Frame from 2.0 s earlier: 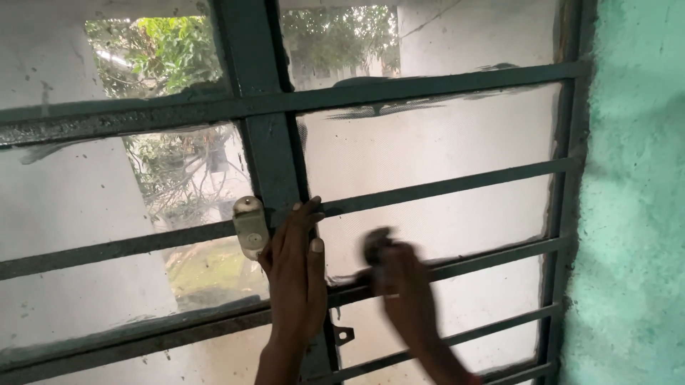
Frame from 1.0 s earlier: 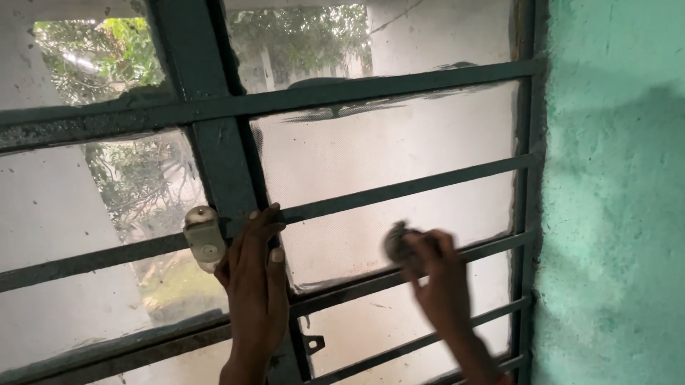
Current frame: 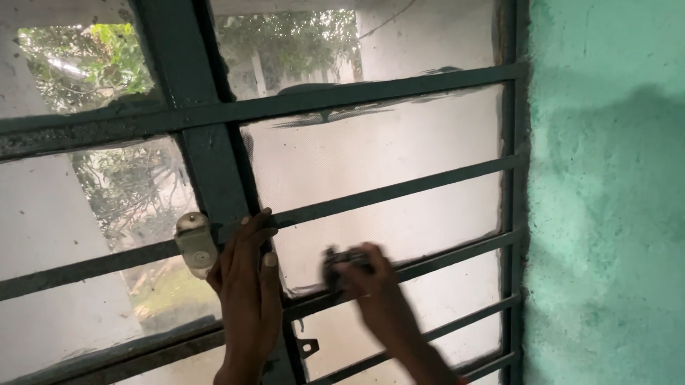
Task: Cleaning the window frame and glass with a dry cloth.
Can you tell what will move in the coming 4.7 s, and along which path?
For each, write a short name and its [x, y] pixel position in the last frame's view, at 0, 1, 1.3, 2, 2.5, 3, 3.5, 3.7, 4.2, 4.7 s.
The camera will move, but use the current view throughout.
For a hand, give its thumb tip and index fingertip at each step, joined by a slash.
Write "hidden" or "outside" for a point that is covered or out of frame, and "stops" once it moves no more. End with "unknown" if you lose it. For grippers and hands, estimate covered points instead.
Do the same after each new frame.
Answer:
grey cloth: [342, 267] [416, 217] [304, 267] [180, 376] [141, 369] [194, 328] [198, 324] [201, 321] [103, 335] [42, 364]
left hand: [268, 253]/[264, 222] [272, 249]/[273, 227] [276, 260]/[282, 236] [183, 380]/[200, 330] [151, 383]/[118, 349] [193, 357]/[174, 296] [220, 349]/[195, 299] [207, 352]/[202, 301] [112, 365]/[119, 327] outside/[51, 359]
right hand: [348, 286]/[338, 267] [405, 216]/[430, 202] [312, 263]/[313, 245] outside/[181, 363] [210, 254]/[217, 205] [213, 253]/[218, 224] [216, 250]/[215, 221] [218, 248]/[218, 220] [230, 234]/[231, 208] [246, 231]/[240, 204]

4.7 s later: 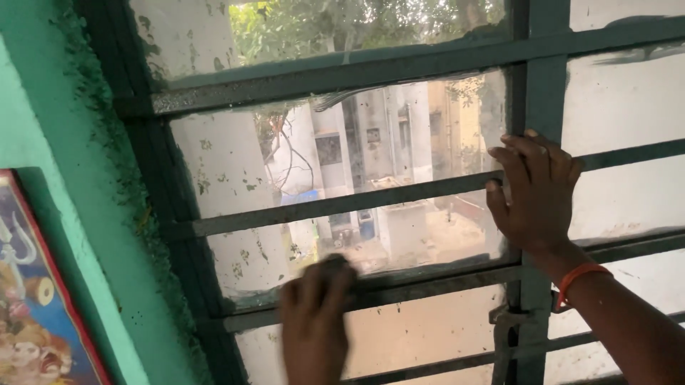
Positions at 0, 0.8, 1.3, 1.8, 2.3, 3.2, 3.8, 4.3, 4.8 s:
grey cloth: [336, 274] [325, 244] [464, 236] [294, 281] [221, 255] [469, 210] [419, 266] [234, 285] [255, 250]
left hand: [339, 302]/[349, 270] [348, 250]/[310, 229] [472, 269]/[481, 235] [299, 313]/[289, 273] [251, 261]/[209, 251] [502, 250]/[490, 202] [418, 296]/[417, 259] [238, 310]/[214, 280] [280, 251]/[238, 250]
right hand: [493, 182]/[496, 154] [481, 187]/[486, 158] [486, 188]/[487, 158] [484, 188]/[484, 157] [485, 186]/[486, 155] [518, 182]/[506, 152] [503, 188]/[503, 157] [494, 189]/[503, 159] [485, 190]/[495, 157]

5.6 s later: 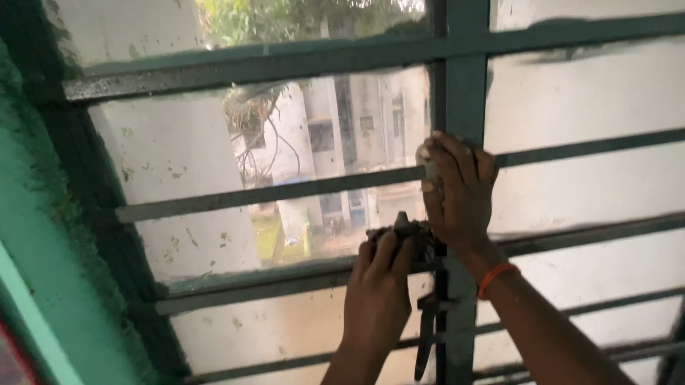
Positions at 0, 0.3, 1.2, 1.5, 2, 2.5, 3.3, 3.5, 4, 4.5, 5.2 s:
grey cloth: [407, 241] [296, 261] [293, 224] [401, 206] [397, 227] [298, 245] [336, 212] [287, 248] [315, 183] [303, 172] [276, 130]
left hand: [395, 280]/[406, 242] [284, 291]/[297, 257] [318, 242]/[286, 213] [408, 233]/[403, 198] [394, 269]/[398, 226] [229, 231]/[203, 188] [218, 234]/[210, 190] [220, 236]/[211, 190] [219, 236]/[211, 192] [220, 234]/[212, 190] [225, 236]/[220, 194]
right hand: [425, 177]/[429, 148] [420, 179]/[426, 149] [419, 181]/[429, 146] [429, 175]/[425, 148] [400, 255]/[395, 219] [322, 249]/[310, 242] [317, 235]/[305, 213] [305, 263]/[287, 243] [317, 210]/[291, 184] [299, 178]/[304, 155] [290, 147]/[296, 107]

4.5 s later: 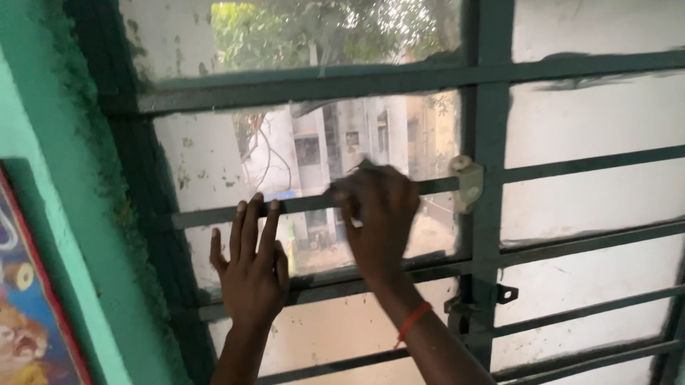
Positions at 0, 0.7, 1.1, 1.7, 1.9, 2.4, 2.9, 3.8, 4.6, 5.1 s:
grey cloth: [362, 184] [335, 146] [326, 157] [339, 142] [401, 114] [326, 148] [337, 134] [301, 162] [245, 128] [172, 165]
left hand: [273, 245]/[272, 202] [281, 245]/[283, 205] [277, 247]/[281, 204] [278, 249]/[280, 205] [277, 250]/[279, 206] [279, 249]/[281, 207] [279, 250]/[281, 207] [277, 248]/[281, 205] [273, 250]/[273, 209] [281, 251]/[266, 227]
right hand: [357, 190]/[365, 169] [345, 161]/[358, 126] [352, 164]/[348, 135] [357, 153]/[360, 125] [388, 130]/[402, 105] [347, 174]/[340, 139] [367, 162]/[356, 134] [341, 183]/[335, 145] [256, 157]/[249, 131] [204, 184]/[178, 155]

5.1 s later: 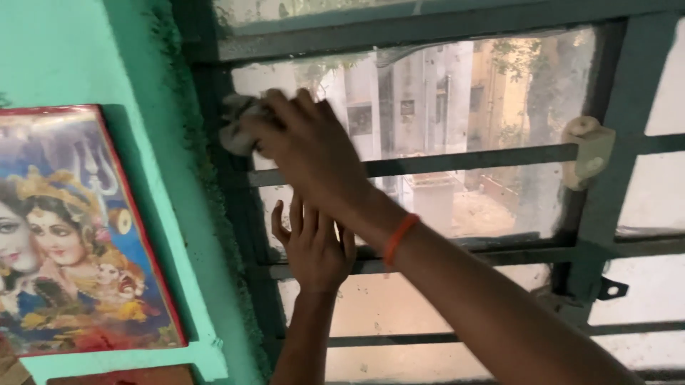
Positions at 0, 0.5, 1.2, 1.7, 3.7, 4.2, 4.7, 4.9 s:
grey cloth: [245, 124] [526, 111] [465, 224] [488, 253] outside outside outside outside
left hand: [343, 217]/[329, 192] [328, 212]/[323, 176] [326, 210]/[320, 174] [321, 209]/[316, 173] unknown
right hand: [274, 145]/[250, 114] [525, 135]/[538, 106] [476, 248]/[474, 221] [498, 274]/[504, 248] outside outside outside outside

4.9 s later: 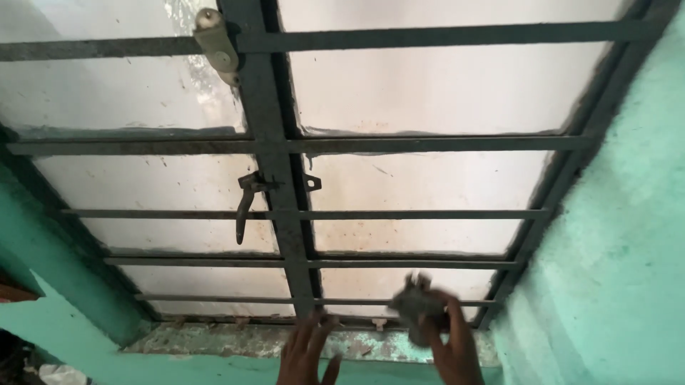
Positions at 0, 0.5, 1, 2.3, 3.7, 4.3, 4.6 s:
grey cloth: [418, 308] [354, 219] [352, 177] [370, 151] [368, 160] [419, 151] [361, 158]
left hand: [337, 352]/[333, 317] [317, 259]/[309, 219] [300, 217]/[289, 185] [287, 161]/[279, 153] stops
right hand: [423, 316]/[430, 291] [373, 234]/[374, 214] [352, 196]/[354, 173] [372, 161]/[381, 144] [374, 171]/[381, 152] [414, 163]/[423, 147] [371, 174]/[377, 151]

